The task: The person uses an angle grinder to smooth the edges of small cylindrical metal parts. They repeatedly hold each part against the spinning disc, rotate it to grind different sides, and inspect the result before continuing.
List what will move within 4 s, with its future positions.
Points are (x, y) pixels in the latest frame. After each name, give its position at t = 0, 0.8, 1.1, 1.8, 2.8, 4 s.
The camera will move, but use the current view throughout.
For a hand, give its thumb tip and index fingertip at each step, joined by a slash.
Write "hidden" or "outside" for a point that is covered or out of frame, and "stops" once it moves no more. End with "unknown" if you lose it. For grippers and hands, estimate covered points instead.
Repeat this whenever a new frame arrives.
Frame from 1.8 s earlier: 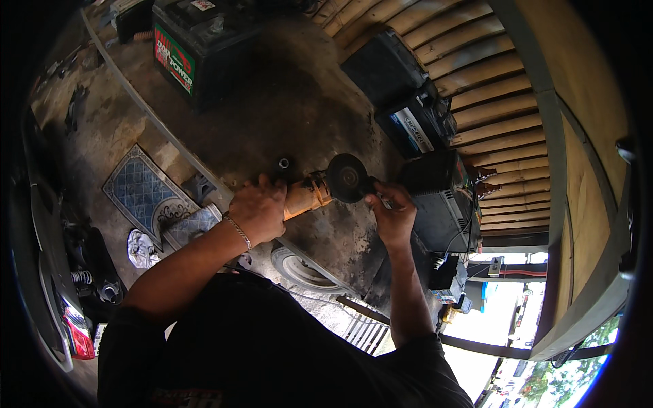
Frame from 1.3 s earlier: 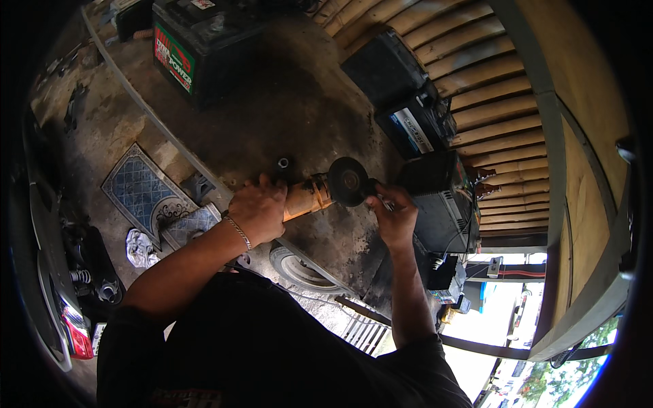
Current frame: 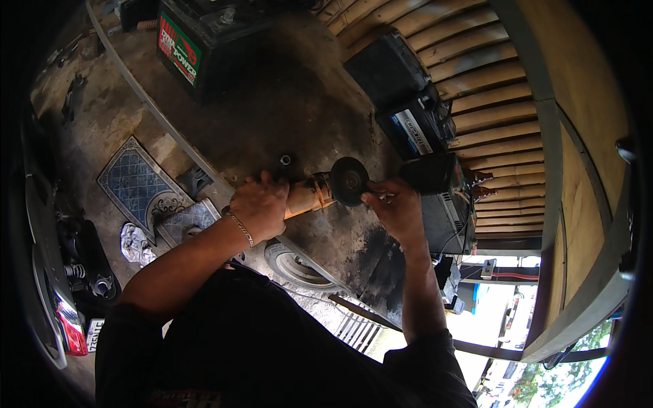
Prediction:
orange angle grinder: (309, 195) (310, 196) (311, 197) (300, 192) (288, 224) (294, 239)
black cylindrical metal bushing: (374, 192) (376, 191) (376, 192) (398, 216) (399, 266) (371, 253)
left hand: (276, 221)/(273, 191) (277, 222)/(274, 192) (277, 222)/(275, 192) (276, 221)/(272, 184) (276, 253)/(282, 222) (291, 256)/(285, 240)
right hand: (365, 198)/(370, 186) (367, 197)/(372, 187) (367, 198)/(372, 188) (409, 221)/(406, 204) (400, 279)/(405, 258) (373, 259)/(377, 247)

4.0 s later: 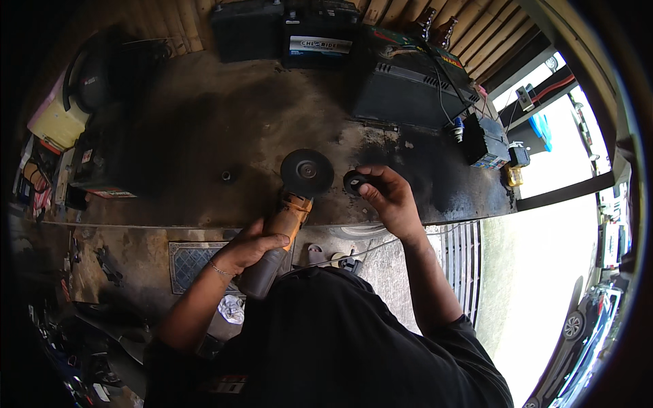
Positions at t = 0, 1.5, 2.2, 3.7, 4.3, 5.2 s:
black cylindrical metal bushing: (355, 183) (339, 172) (339, 169) stops
left hand: (289, 240)/(286, 227) (295, 236)/(300, 237) (294, 236)/(297, 234) (296, 239)/(300, 231) stops
right hand: (359, 187)/(359, 172) (343, 183)/(339, 163) (346, 181)/(336, 163) (343, 178)/(328, 166) (344, 181)/(333, 163) (345, 179)/(334, 164)

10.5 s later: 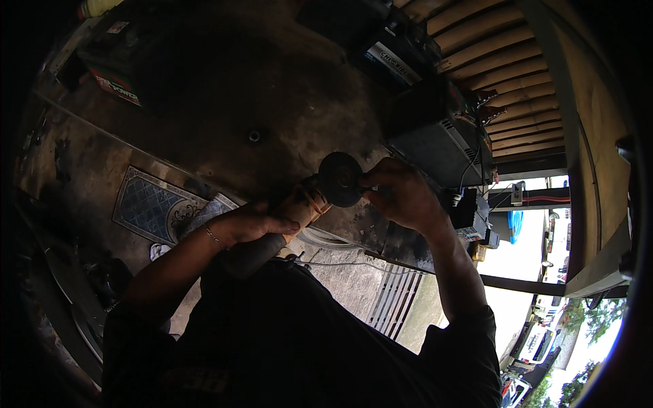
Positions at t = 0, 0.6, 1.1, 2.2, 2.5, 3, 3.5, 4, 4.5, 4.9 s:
black cylindrical metal bushing: (368, 184) (369, 184) (369, 183) (369, 186) (369, 186) (369, 187) (371, 188) (370, 186) (375, 194) (401, 208)
left hand: (295, 231)/(291, 213) (298, 228)/(295, 212) (299, 226)/(295, 215) (297, 227)/(295, 223) (296, 229)/(294, 225) (297, 228)/(295, 222) (297, 228)/(295, 223) (299, 227)/(294, 222) (296, 226)/(293, 218) (287, 221)/(285, 217)
right hand: (368, 195)/(364, 183) (367, 195)/(362, 183) (367, 193)/(362, 181) (368, 200)/(370, 186) (367, 200)/(370, 186) (365, 199)/(370, 186) (368, 200)/(370, 186) (370, 197)/(367, 183) (380, 201)/(376, 190) (411, 221)/(412, 192)

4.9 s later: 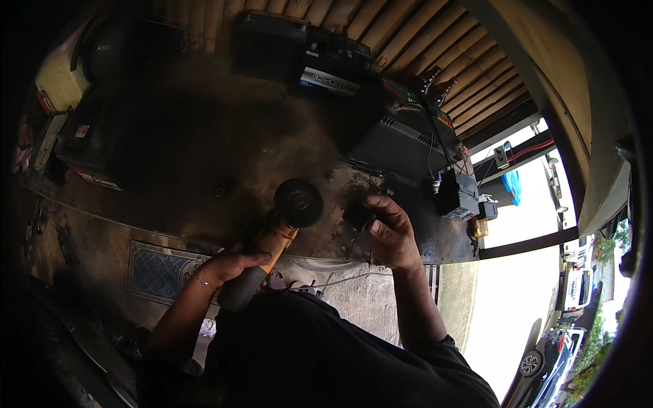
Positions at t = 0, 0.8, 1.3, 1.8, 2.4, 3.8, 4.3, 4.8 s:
black cylindrical metal bushing: (358, 216) (386, 243) (371, 226) (391, 225) (378, 214) (370, 214) (327, 202) (327, 202)
left hand: (268, 256)/(269, 254) (256, 254)/(259, 255) (256, 253)/(258, 255) (256, 254)/(259, 254) (259, 254)/(261, 257) (263, 255)/(264, 257) (271, 255)/(271, 256) (274, 256)/(275, 253)
right hand: (371, 225)/(366, 198) (400, 249)/(400, 226) (363, 250)/(384, 221) (410, 239)/(403, 220) (395, 223)/(389, 226) (380, 226)/(376, 203) (327, 216)/(329, 195) (331, 214)/(327, 197)

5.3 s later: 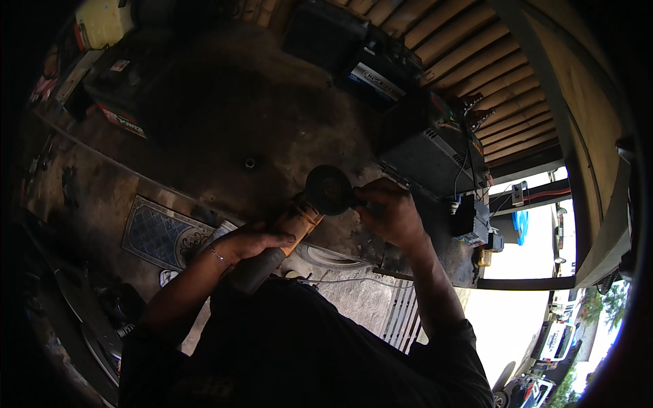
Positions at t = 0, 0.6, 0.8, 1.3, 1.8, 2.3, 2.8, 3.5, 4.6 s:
black cylindrical metal bushing: (359, 198) (359, 194) (359, 195) (357, 193) (359, 194) (362, 195) (372, 190) (411, 211) (374, 198)
right hand: (360, 209)/(358, 193) (361, 204)/(354, 190) (359, 205)/(352, 191) (357, 202)/(349, 192) (359, 203)/(355, 191) (359, 206)/(358, 193) (379, 198)/(375, 183) (428, 220)/(421, 198) (374, 210)/(379, 192)

